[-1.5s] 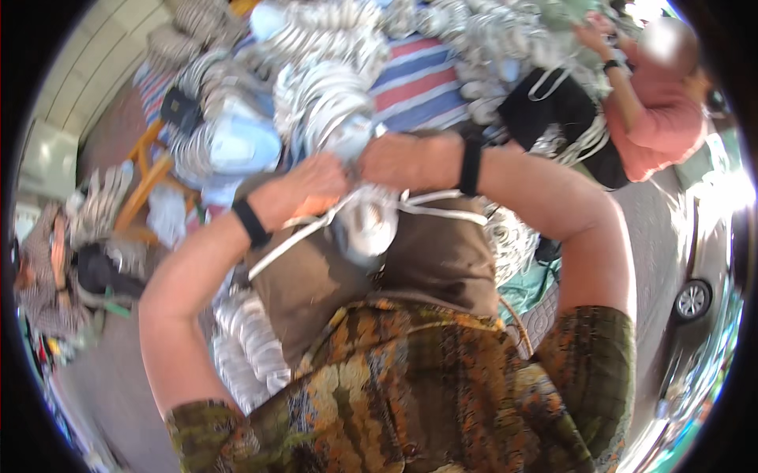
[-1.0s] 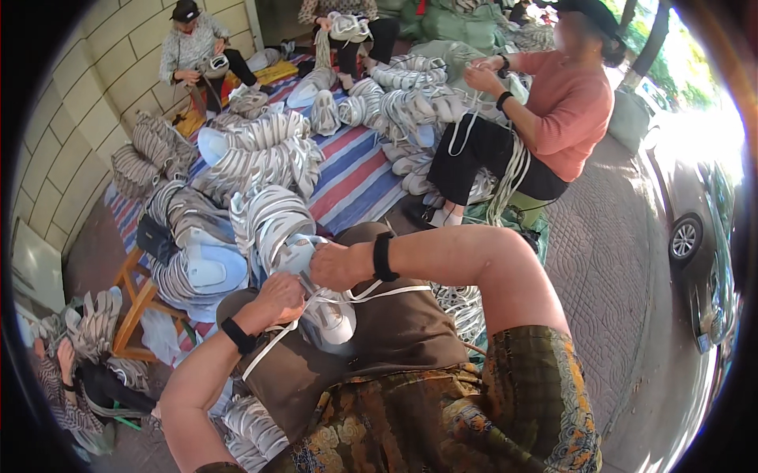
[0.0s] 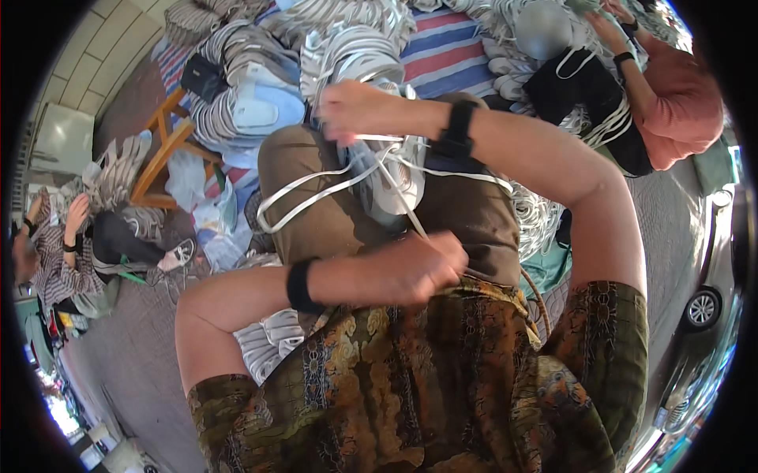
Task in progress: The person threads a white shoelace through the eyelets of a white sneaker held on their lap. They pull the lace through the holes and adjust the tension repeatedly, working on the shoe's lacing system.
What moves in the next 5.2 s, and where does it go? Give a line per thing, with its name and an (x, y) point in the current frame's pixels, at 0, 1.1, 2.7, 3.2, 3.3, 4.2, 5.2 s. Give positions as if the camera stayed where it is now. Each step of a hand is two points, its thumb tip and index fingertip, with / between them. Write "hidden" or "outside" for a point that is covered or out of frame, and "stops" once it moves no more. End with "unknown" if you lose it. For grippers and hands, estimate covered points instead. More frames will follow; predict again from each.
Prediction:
white shoelace: (381, 161) (378, 144) (367, 140) (382, 143) (385, 142) (381, 142) (398, 133)
white and tan sneaker upper: (394, 168) (394, 168) (373, 151) (376, 159) (378, 160) (374, 151) (381, 146)
left hand: (442, 285)/(449, 280) (347, 69)/(344, 69) (187, 170)/(189, 156) (380, 147)/(371, 137) (380, 144)/(374, 135) (364, 152)/(365, 147) (368, 143)/(367, 137)
right hand: (323, 114)/(325, 124) (445, 174)/(452, 177) (422, 137)/(416, 139) (383, 119)/(369, 112) (382, 119)/(374, 112) (406, 122)/(407, 119) (618, 107)/(615, 110)

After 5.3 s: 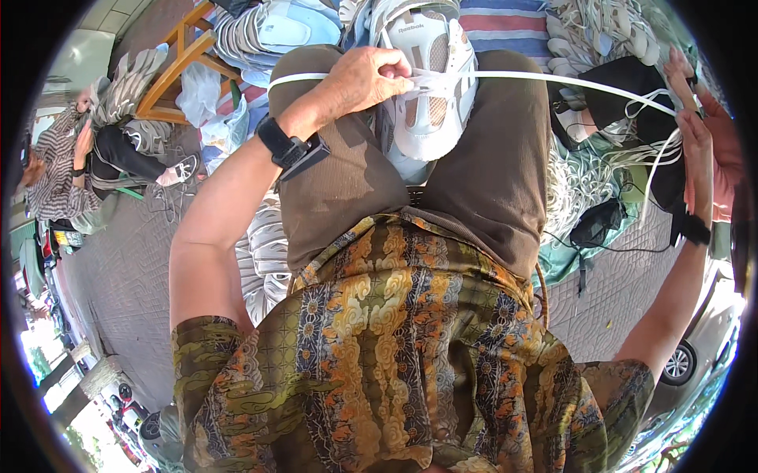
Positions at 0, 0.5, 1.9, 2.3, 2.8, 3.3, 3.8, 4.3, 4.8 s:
white shoelace: (445, 78) (443, 77) (427, 74) (420, 73) (421, 79) (419, 74) (424, 75) stops
left hand: (406, 84)/(401, 78) (394, 73)/(402, 63) (310, 39)/(316, 37) (300, 46)/(305, 44) (315, 53)/(321, 55) (318, 61)/(322, 59) (318, 59)/(324, 57) (316, 62)/(323, 57) (325, 64)/(329, 59)
right hand: (676, 116)/(676, 118) (635, 124)/(635, 123) (478, 83)/(472, 72) (453, 88)/(456, 80) (462, 94)/(459, 87) (450, 81)/(454, 86) (461, 89)/(462, 73) (456, 89)/(451, 82) (452, 89)/(449, 69)

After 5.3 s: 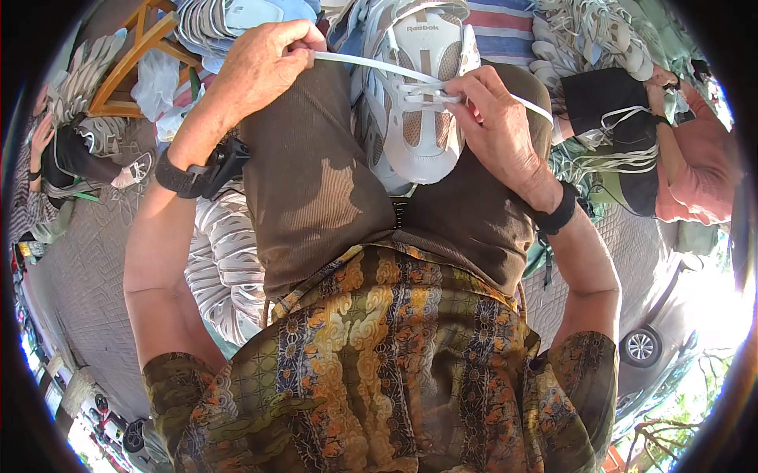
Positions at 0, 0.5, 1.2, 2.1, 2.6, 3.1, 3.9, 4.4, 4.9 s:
white shoelace: (426, 84) (428, 83) (425, 82) (423, 81) (423, 78) (428, 64) (435, 68) stops
white and tan sneaker upper: (425, 99) (426, 98) (424, 97) (422, 94) (422, 92) (425, 78) (428, 74) (426, 69) (427, 76)
left hand: (305, 53)/(312, 48) (306, 52)/(308, 49) (286, 52)/(292, 53) (241, 44)/(245, 40) (235, 48)/(247, 25) (207, 74)/(218, 59) (94, 169)/(93, 171) (86, 221)/(85, 219) (125, 117)/(126, 105)
right hand: (455, 106)/(455, 90) (464, 92)/(457, 80) (463, 81)/(454, 74) (463, 81)/(460, 68) (491, 93)/(488, 82) (542, 95)/(535, 84) (645, 248)/(645, 240) (640, 259)/(643, 251) (513, 70)/(506, 66)

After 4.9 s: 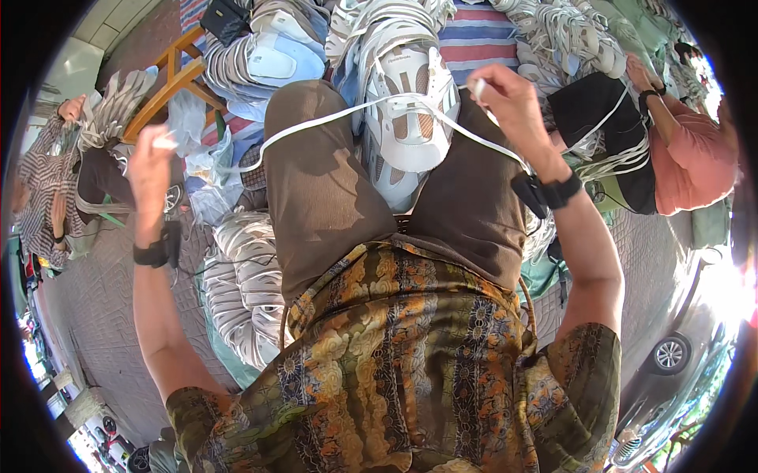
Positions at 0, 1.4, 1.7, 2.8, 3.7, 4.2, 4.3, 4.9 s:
white shoelace: (412, 101) (410, 106) (411, 105) (412, 121) (413, 123) (354, 133) (409, 116) (412, 112)
white and tan sneaker upper: (412, 106) (410, 113) (411, 112) (412, 126) (415, 131) (416, 116) stops
left hand: (164, 142)/(166, 132) (370, 96)/(374, 96) (374, 94)/(379, 91) (387, 112)/(388, 109) (380, 113)/(382, 110) (463, 246)/(463, 237) (484, 318)/(489, 307) outside
right hand: (481, 89)/(475, 87) (449, 93)/(445, 93) (449, 92)/(445, 92) (449, 110)/(446, 99) (414, 92)/(421, 97) (338, 121)/(347, 122) (250, 176)/(261, 178) (458, 145)/(453, 129)

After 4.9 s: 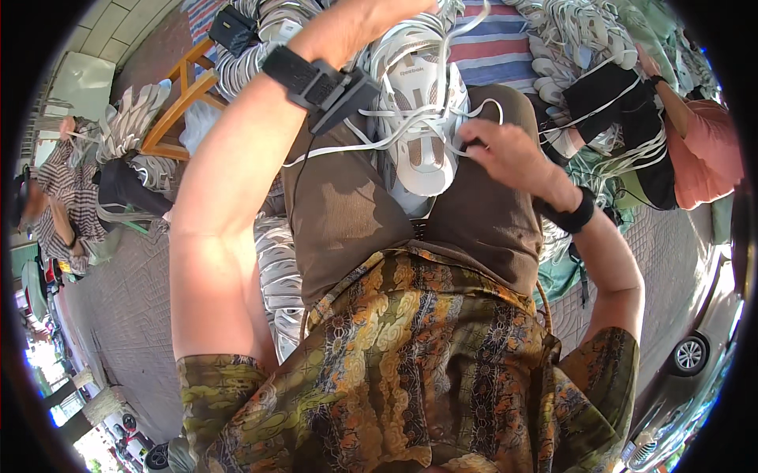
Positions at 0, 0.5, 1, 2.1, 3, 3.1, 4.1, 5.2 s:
white shoelace: (419, 118) (421, 117) (418, 115) (413, 112) (422, 119) (420, 117) (427, 112) (425, 99)
left hand: outside (391, 135)/(384, 130) (320, 112)/(319, 114) (353, 121)/(349, 104) (393, 117)/(404, 109) (389, 119)/(402, 110) (398, 114)/(390, 116) (360, 102)/(358, 105)
right hand: (469, 148)/(463, 131) (492, 133)/(493, 143) (532, 93)/(521, 114) (451, 107)/(448, 96) (440, 102)/(443, 102) (441, 103)/(444, 103) (638, 122)/(638, 115) (642, 126)/(636, 121)

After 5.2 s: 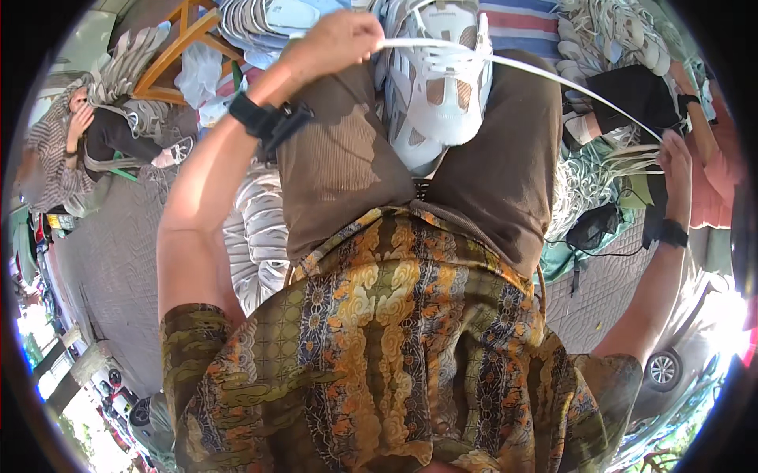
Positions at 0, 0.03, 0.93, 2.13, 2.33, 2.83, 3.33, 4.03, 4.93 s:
left hand: (380, 42)/(378, 46) (376, 41)/(372, 46) (227, 62)/(228, 55) (163, 124)/(163, 118) (151, 135)/(152, 131) (133, 168)/(132, 169) (179, 86)/(180, 68) (406, 36)/(409, 34) (407, 36)/(412, 33)
right hand: (670, 139)/(665, 133) (660, 132)/(655, 126) (582, 73)/(577, 63) (616, 110)/(613, 102) (655, 162)/(653, 160) (661, 232)/(661, 228) (593, 105)/(592, 91) (503, 54)/(497, 49) (503, 45)/(494, 40)

